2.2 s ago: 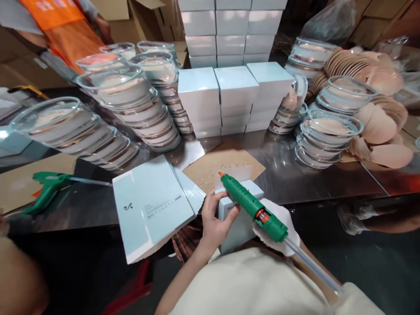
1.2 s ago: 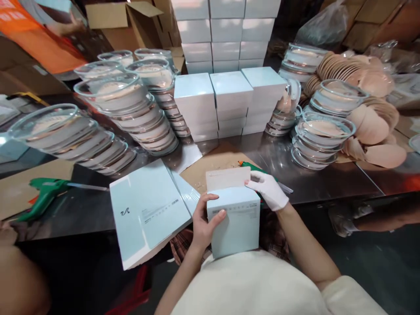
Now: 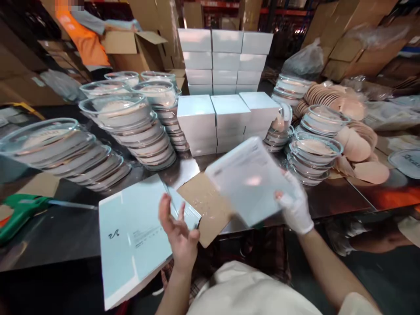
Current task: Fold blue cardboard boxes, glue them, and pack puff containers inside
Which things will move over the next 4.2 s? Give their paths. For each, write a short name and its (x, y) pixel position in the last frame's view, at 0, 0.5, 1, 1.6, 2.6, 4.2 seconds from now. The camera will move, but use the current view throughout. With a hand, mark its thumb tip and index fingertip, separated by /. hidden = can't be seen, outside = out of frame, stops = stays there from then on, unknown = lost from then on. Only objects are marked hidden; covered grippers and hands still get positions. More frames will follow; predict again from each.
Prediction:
green hot glue gun: (257, 199) (257, 199) (257, 199) (257, 199) (257, 199) (273, 211)
light blue cardboard box: (249, 181) (261, 95) stops
light blue cardboard box: (134, 236) (134, 236) (179, 250) (225, 264) (230, 240) (230, 240)
left hand: (194, 224)/(171, 201) (123, 233)/(93, 231) unknown
right hand: (274, 185)/(276, 166) (279, 72)/(275, 78) (254, 180)/(250, 171) (247, 266)/(236, 268) (249, 224)/(249, 215) (262, 220)/(268, 220)

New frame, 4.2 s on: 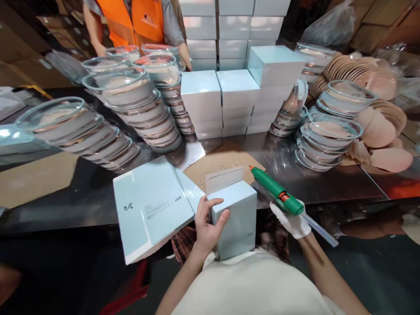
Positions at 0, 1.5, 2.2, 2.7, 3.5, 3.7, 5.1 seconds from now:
green hot glue gun: (278, 192) (273, 185) (273, 185) (273, 185) (273, 185) (273, 185) (283, 178)
light blue cardboard box: (234, 217) (209, 196) (230, 197) (235, 196) (241, 195) (243, 194) (237, 212)
clear oval puff container: (331, 131) (331, 131) (332, 131) (344, 134) (252, 216) (235, 197) hidden
left hand: (225, 209)/(222, 203) (170, 210)/(168, 204) (225, 211)/(204, 190) (231, 220)/(210, 179) unknown
right hand: (267, 202)/(273, 203) (263, 215)/(252, 205) (330, 114)/(339, 113) (318, 156)/(359, 99) (295, 227)/(266, 190) (307, 194)/(286, 170) (266, 192)/(266, 187)

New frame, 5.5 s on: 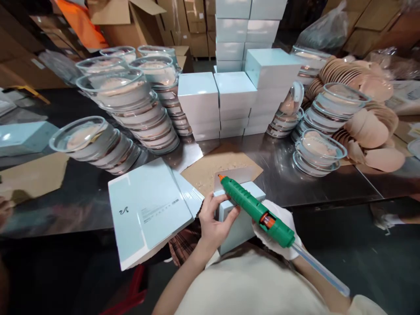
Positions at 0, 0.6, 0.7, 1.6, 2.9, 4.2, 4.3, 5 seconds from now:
green hot glue gun: (259, 213) (265, 179) (262, 182) (261, 185) (261, 185) (261, 185) (261, 185) (262, 179)
light blue cardboard box: (239, 219) (231, 214) (229, 215) (234, 217) (237, 69) stops
light blue cardboard box: (148, 211) (148, 211) (148, 211) (148, 211) (142, 207) (234, 219) (233, 218) (223, 223)
left hand: (235, 205)/(231, 200) (222, 204)/(216, 199) (219, 205)/(214, 199) (210, 198)/(208, 199) (124, 210)/(103, 204) unknown
right hand: (250, 219)/(257, 219) (265, 182)/(261, 191) (263, 179)/(265, 191) (254, 214)/(248, 183) (234, 160)/(227, 143) (256, 209)/(248, 183) (252, 199)/(250, 185) (262, 190)/(266, 193)

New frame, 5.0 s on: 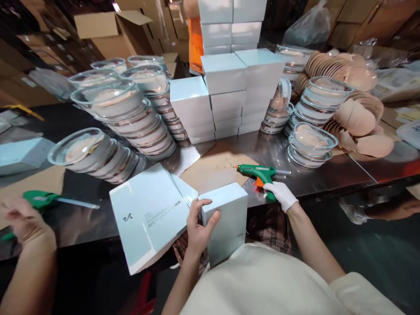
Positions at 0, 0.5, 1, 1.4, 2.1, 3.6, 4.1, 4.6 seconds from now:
green hot glue gun: (259, 175) (266, 206) (266, 188) (259, 181) (256, 173) stops
light blue cardboard box: (224, 220) (232, 216) (231, 213) (228, 216) (229, 220) (238, 202) (230, 201) (229, 187)
clear oval puff container: (312, 138) (312, 138) (312, 138) (312, 138) (312, 138) (278, 160) (281, 165) (221, 179)
left hand: (215, 211)/(210, 205) (226, 203)/(220, 197) (223, 207)/(217, 201) (216, 211)/(210, 205) (209, 203)/(205, 201) (207, 210)/(220, 175) (200, 217)/(210, 186) (210, 215)/(193, 187)
right hand: (260, 186)/(264, 189) (254, 213)/(256, 209) (259, 200)/(266, 200) (259, 176)/(264, 187) (244, 206)/(239, 192) (299, 154)/(302, 134) (289, 155)/(290, 132) (274, 193)/(270, 170)

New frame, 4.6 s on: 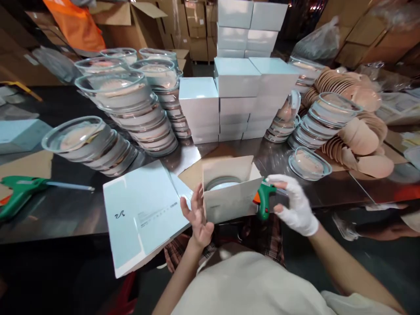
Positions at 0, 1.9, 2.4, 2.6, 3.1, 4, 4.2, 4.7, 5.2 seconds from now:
green hot glue gun: (264, 196) hidden (263, 199) (278, 188) (258, 185) stops
light blue cardboard box: (230, 192) (235, 220) (234, 222) (232, 218) (240, 221) (222, 196) (208, 123) (187, 67) (196, 77)
light blue cardboard box: (144, 215) (144, 215) (144, 215) (144, 215) (144, 215) (144, 215) (144, 215) (155, 204) (215, 225)
left hand: (208, 221)/(192, 189) (230, 207)/(224, 198) (229, 209)/(223, 199) (227, 210)/(220, 200) (228, 216)/(222, 205) (181, 184)/(184, 176) (163, 209)/(143, 182) (131, 202)/(109, 206) (202, 216)/(202, 205)

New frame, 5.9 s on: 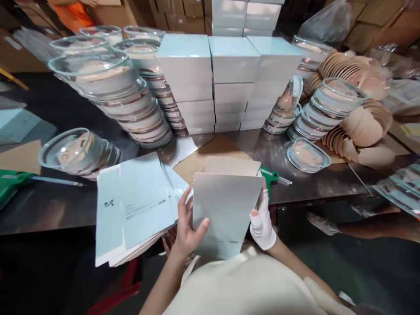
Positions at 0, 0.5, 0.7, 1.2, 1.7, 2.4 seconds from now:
green hot glue gun: (269, 178) (269, 178) (269, 178) (263, 173) (256, 206) (257, 174)
light blue cardboard box: (226, 210) (216, 204) (226, 208) (224, 214) (227, 213) (220, 212)
right hand: (248, 211)/(254, 182) (239, 198)/(237, 178) (256, 190)/(258, 179) (263, 181)/(268, 184) (247, 209)/(251, 211) (254, 177)/(249, 186)

